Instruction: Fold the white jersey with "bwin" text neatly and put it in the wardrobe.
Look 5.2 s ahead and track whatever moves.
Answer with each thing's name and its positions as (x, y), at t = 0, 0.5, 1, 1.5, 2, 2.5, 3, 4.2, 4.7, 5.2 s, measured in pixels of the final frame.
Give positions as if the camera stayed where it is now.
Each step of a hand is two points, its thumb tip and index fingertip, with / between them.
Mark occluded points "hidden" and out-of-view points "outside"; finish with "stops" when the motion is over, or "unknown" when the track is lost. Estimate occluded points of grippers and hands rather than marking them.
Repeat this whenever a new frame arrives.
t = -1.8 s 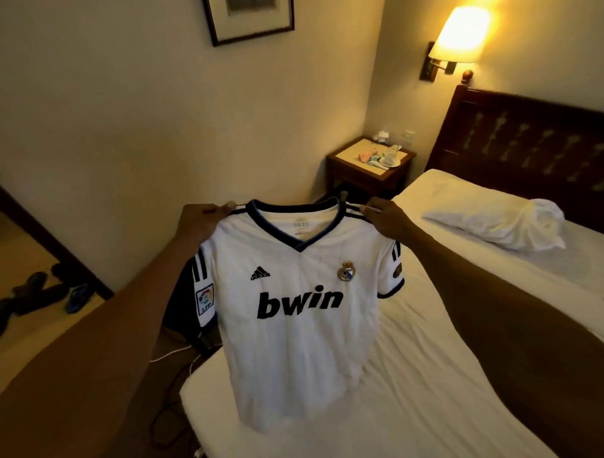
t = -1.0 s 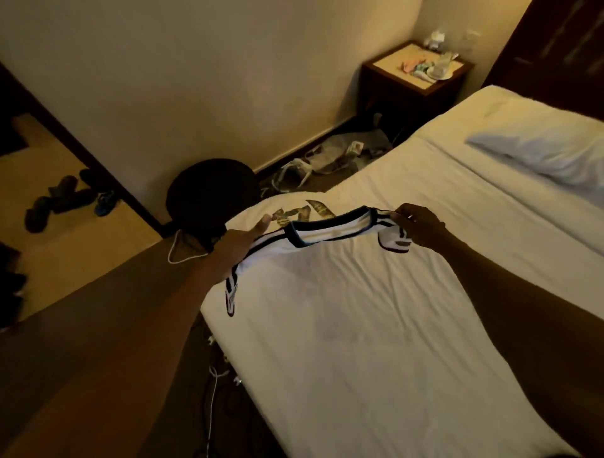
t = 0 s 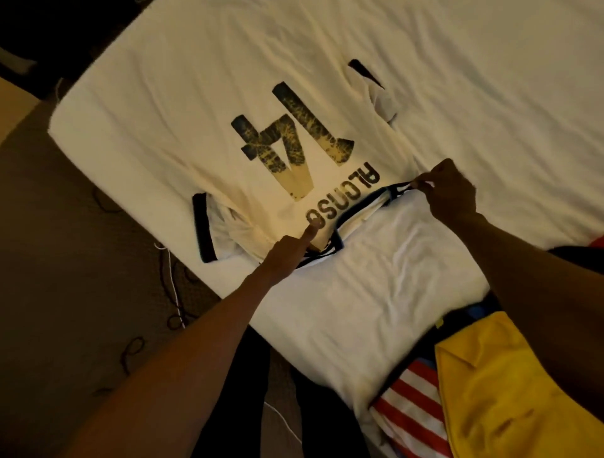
white bwin football jersey: (269, 121) (324, 162) (323, 161) (309, 160) (305, 165) (301, 169) (296, 157) (302, 153) (308, 162) (320, 154)
left hand: (317, 221)/(306, 249) (393, 272)/(394, 299) (278, 252)/(267, 236) (265, 289)/(253, 273) (260, 284)/(246, 261) (249, 333)/(235, 332) (172, 147)/(171, 163) (273, 66)/(280, 64) (397, 120)/(389, 117) (480, 56)/(485, 55)
right hand: (415, 184)/(419, 184) (480, 231)/(477, 228) (427, 267)/(452, 271) (347, 318)/(351, 322) (341, 320)/(331, 332) (314, 347)/(334, 353) (233, 246)/(246, 229) (373, 138)/(382, 143) (416, 136)/(426, 135) (518, 81)/(529, 82)

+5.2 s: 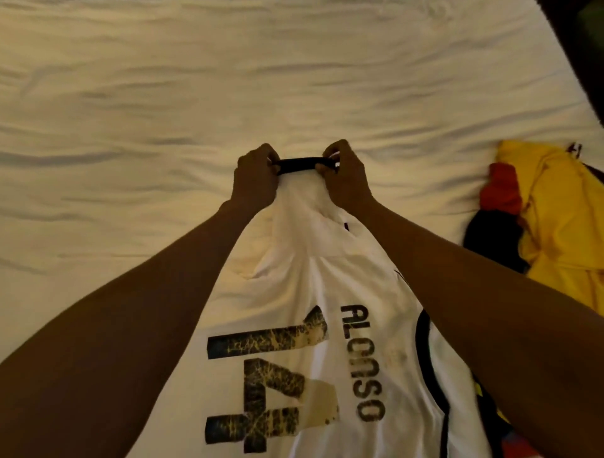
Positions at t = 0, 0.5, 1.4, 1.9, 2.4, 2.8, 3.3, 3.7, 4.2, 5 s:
white bwin football jersey: (231, 382) (232, 381) (231, 377) (229, 376) (222, 384) (222, 379) (221, 376) (219, 377) (212, 381) (207, 396)
left hand: (273, 169)/(275, 163) (292, 219)/(273, 219) (291, 179)/(282, 176) (271, 172)/(261, 167) (142, 285)/(142, 268) (89, 263)/(101, 252) (40, 262)/(42, 254) (53, 279)/(39, 285) (20, 291)/(14, 301) outside
right hand: (320, 164)/(327, 158) (342, 224)/(355, 237) (349, 204)/(378, 224) (332, 187)/(344, 173) (235, 275)/(246, 268) (243, 230)/(250, 225) (180, 262)/(186, 238) (152, 281)/(158, 260) (174, 298)/(176, 271) outside/(202, 414)

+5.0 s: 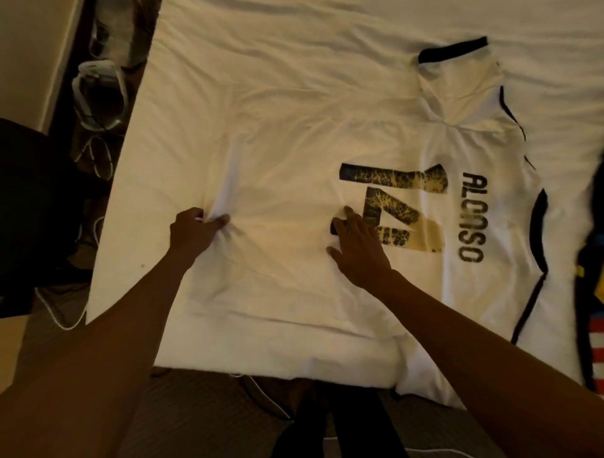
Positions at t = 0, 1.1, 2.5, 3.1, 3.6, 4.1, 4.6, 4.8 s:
left hand: (229, 217)/(209, 231) (280, 280)/(272, 255) (212, 160)/(202, 164) (246, 140)/(234, 147) (273, 113)/(260, 89) (292, 139)/(276, 115) (323, 194)/(311, 169) (388, 210)/(377, 183)
right hand: (330, 248)/(338, 220) (376, 292)/(384, 276) (309, 165)/(322, 147) (311, 168)/(323, 149) (311, 166)/(323, 146) (339, 173)/(350, 146) (417, 216)/(436, 194) (430, 225)/(448, 202)

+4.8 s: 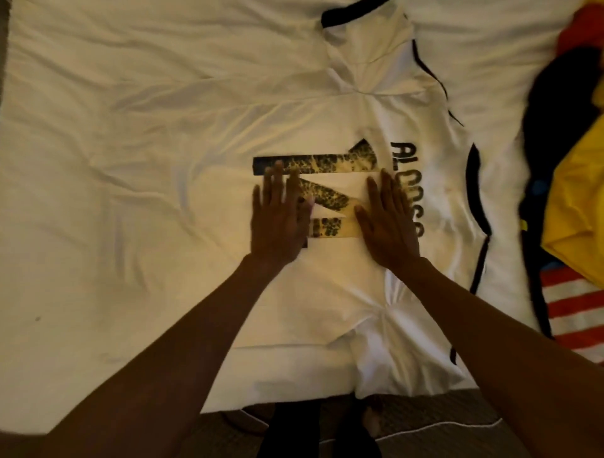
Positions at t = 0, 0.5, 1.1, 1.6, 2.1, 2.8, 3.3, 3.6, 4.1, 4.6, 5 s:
white bwin football jersey: (272, 196) (278, 199) (279, 218) (272, 227) (266, 223) (266, 231) (254, 230) (253, 220) (277, 184) (287, 178) (296, 174)
left hand: (309, 199)/(294, 170) (358, 214)/(350, 183) (240, 321)/(215, 292) (158, 365)/(141, 374) (135, 331)/(164, 328) (115, 336)/(136, 333) (74, 340)/(80, 346) (65, 307)/(65, 299) (146, 222)/(147, 216) (389, 163)/(368, 134) (399, 151)/(384, 128)
right hand: (361, 206)/(376, 177) (442, 208)/(465, 186) (420, 301)/(437, 268) (471, 378)/(493, 401) (415, 373)/(401, 385) (414, 398)/(404, 395) (517, 373)/(490, 381) (532, 245)/(529, 267) (442, 196)/(463, 200) (459, 248)/(459, 245) (472, 216)/(475, 234)

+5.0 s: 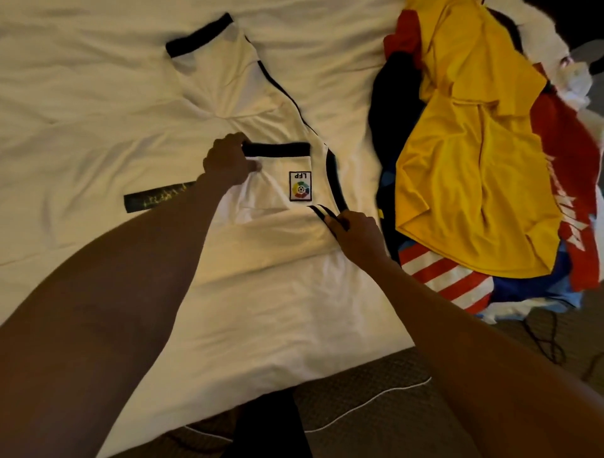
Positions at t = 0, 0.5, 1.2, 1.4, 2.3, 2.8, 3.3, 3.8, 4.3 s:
white bwin football jersey: (156, 208) (154, 204) (142, 210) (137, 211) (121, 211) (125, 209) (122, 211) (119, 214) (124, 213)
left hand: (261, 166)/(246, 145) (244, 143)/(220, 127) (36, 324)/(23, 299) (20, 323)/(16, 306) outside outside outside outside outside
right hand: (328, 216)/(337, 231) (335, 230)/(342, 234) (173, 307)/(167, 285) (180, 289)/(178, 286) (124, 258)/(132, 254) (121, 272)/(136, 255) (135, 288)/(138, 276) stops

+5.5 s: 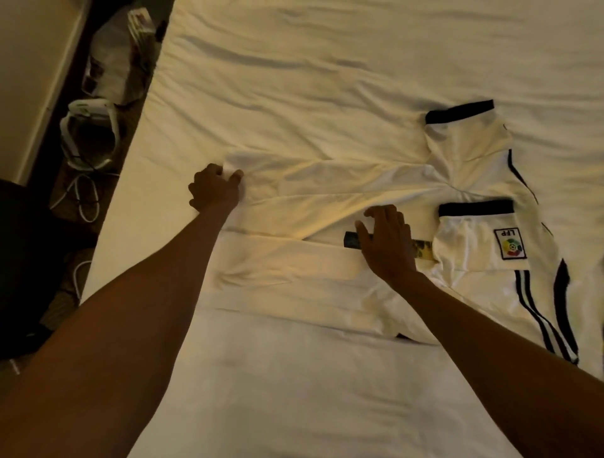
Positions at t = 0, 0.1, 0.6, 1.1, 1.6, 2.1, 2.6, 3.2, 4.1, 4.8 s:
white bwin football jersey: (359, 244) (358, 242) (359, 238) (361, 241) (366, 245) (378, 250) (398, 245) (406, 245) (394, 254) (391, 247)
left hand: (239, 171)/(223, 175) (236, 159)/(228, 170) (233, 144)/(220, 138) (288, 179)/(280, 156) (320, 275)/(310, 243) (416, 262)/(409, 234) (497, 238)/(495, 193) (518, 219)/(525, 199) (397, 328)/(401, 326) (415, 265)/(405, 257)
right hand: (361, 223)/(369, 219) (357, 208)/(364, 204) (364, 195)/(369, 191) (387, 181)/(391, 162) (374, 289)/(385, 259) (472, 323)/(491, 296) (527, 340)/(529, 309) (534, 315)/(550, 293) (536, 382)/(529, 365) (468, 294)/(473, 283)

